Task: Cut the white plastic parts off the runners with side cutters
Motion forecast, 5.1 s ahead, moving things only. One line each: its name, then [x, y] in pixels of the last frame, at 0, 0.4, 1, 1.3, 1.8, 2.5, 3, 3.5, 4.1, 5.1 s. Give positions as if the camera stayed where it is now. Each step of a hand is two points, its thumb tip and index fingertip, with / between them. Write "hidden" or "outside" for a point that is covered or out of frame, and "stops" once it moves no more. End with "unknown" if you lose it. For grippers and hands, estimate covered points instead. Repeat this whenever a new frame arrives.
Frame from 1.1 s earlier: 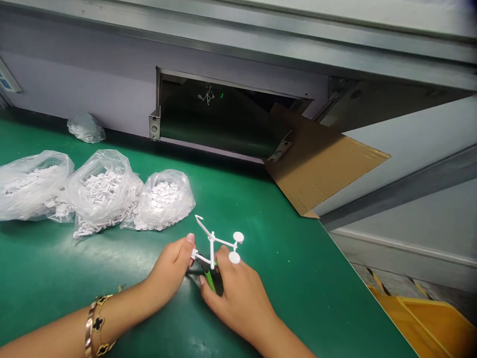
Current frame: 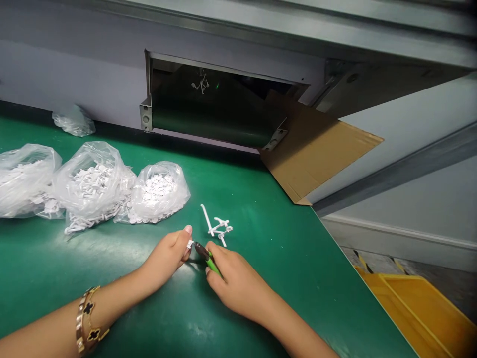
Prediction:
green-handled side cutters: [208, 260] [223, 265] [226, 265] [228, 265] [225, 267] [235, 227] [255, 233] [244, 255] [210, 260] [210, 259]
white plastic runner: [216, 227] [216, 227] [216, 227] [216, 227] [216, 227] [222, 220] [221, 230] [212, 274] [197, 272] [186, 257]
small white plastic clip: [190, 244] [197, 258] [198, 258] [197, 262] [197, 261] [192, 247] [195, 249] hidden hidden hidden
left hand: [192, 226]/[182, 251] [200, 237]/[190, 263] [202, 238]/[190, 265] [204, 241]/[190, 270] [204, 240]/[188, 268] [195, 230]/[188, 254] [199, 232]/[204, 244] [197, 233]/[191, 260] [191, 231]/[183, 258] [194, 228]/[184, 256]
right hand: [211, 266]/[210, 268] [205, 258]/[199, 260] [204, 257]/[201, 261] [202, 261]/[201, 265] [205, 261]/[202, 264] [232, 229]/[228, 219] [231, 226]/[225, 224] [218, 250]/[213, 250] [208, 260]/[213, 259] [210, 261]/[212, 261]

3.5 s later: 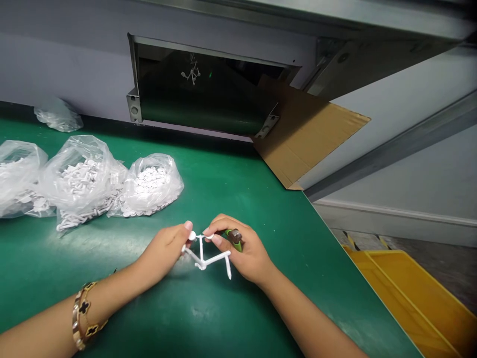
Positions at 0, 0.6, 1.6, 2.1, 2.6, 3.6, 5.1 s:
green-handled side cutters: [235, 239] [204, 247] [204, 246] [218, 235] [218, 239] [236, 234] [215, 257]
white plastic runner: [203, 259] [190, 258] [180, 245] [151, 221] [151, 221] [219, 222] [208, 225]
round white plastic part: hidden hidden [187, 233] [192, 238] [195, 243] [185, 244] hidden
left hand: [190, 222]/[185, 248] [183, 219]/[177, 246] [187, 217]/[179, 245] [192, 222]/[182, 250] [197, 231]/[186, 257] [188, 232]/[197, 247] [197, 230]/[192, 252]
right hand: [210, 236]/[205, 237] [202, 247]/[207, 246] [205, 248]/[206, 248] [204, 232]/[202, 235] [201, 235]/[201, 243] [223, 230]/[216, 226] [212, 255]/[217, 256]

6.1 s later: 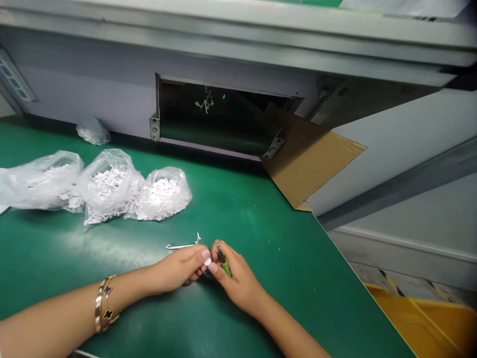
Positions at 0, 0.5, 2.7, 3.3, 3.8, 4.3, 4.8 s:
green-handled side cutters: [224, 263] [219, 249] [222, 246] [247, 241] [238, 255] [228, 254] [220, 256]
left hand: [209, 248]/[201, 267] [164, 174]/[154, 190] outside [221, 250]/[226, 241] [223, 272]/[232, 280] [225, 271]/[230, 271] [226, 273]/[227, 277]
right hand: [210, 255]/[217, 262] [218, 251]/[221, 255] [217, 248]/[225, 252] [230, 240]/[230, 236] [224, 259]/[226, 260] [222, 263]/[227, 261] [217, 269]/[222, 266]

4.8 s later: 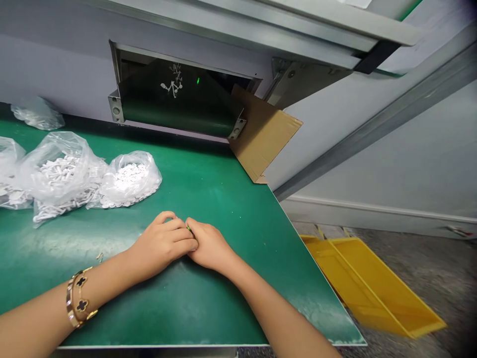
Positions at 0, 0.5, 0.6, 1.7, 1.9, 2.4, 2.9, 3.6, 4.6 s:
green-handled side cutters: [189, 231] [193, 234] [193, 234] [196, 234] [195, 233] [191, 237] [194, 239] [193, 241] [194, 245]
right hand: [188, 242]/[191, 238] [187, 242]/[192, 238] [188, 243]/[191, 239] [186, 242]/[190, 239] [188, 242]/[190, 239] [186, 244]/[179, 235] [186, 244]/[184, 239] [186, 244]/[184, 241] [186, 248]/[181, 241]

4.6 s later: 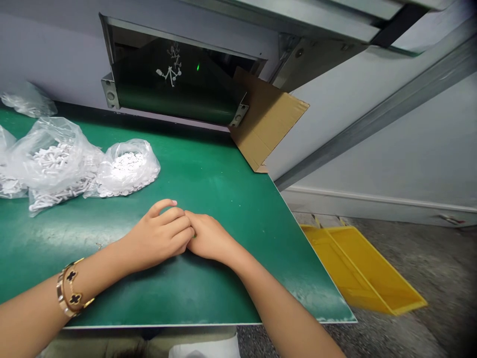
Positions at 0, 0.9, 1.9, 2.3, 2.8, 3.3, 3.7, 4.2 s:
green-handled side cutters: [193, 233] [189, 218] [209, 213] [210, 212] [211, 211] [211, 210] [217, 213] [218, 218]
left hand: [186, 233]/[186, 234] [182, 222]/[181, 224] [195, 237]/[197, 233] [196, 237]/[197, 234] [197, 234]/[198, 232] [195, 235]/[199, 233] [196, 237]/[196, 232] [194, 233]/[198, 237]
right hand: [185, 235]/[180, 229] [189, 223]/[190, 223] [204, 217]/[208, 217] [204, 217]/[208, 218] [203, 217]/[207, 217] [204, 217]/[206, 217] [207, 216]/[211, 217] [209, 215]/[212, 219]

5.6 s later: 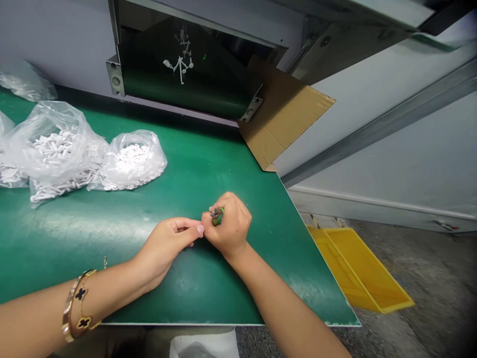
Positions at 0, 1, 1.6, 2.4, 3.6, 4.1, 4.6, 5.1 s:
green-handled side cutters: [217, 216] [214, 217] [214, 217] [216, 206] [176, 123] [201, 200] [204, 210] [195, 223]
white plastic runner: [179, 67] [179, 67] [179, 67] [179, 67] [160, 97] [179, 201] [168, 153] [189, 175]
left hand: [206, 226]/[207, 230] [206, 233]/[205, 232] [204, 232]/[204, 232] [204, 232]/[204, 230] [175, 192]/[179, 194] [174, 192]/[172, 195] [161, 178]/[160, 198] [179, 193]/[169, 214]
right hand: [213, 211]/[213, 215] [211, 211]/[211, 216] [210, 210]/[210, 215] [209, 207]/[211, 209] [172, 128]/[170, 115] [194, 210]/[185, 190] [198, 212]/[203, 212] [194, 222]/[196, 218]

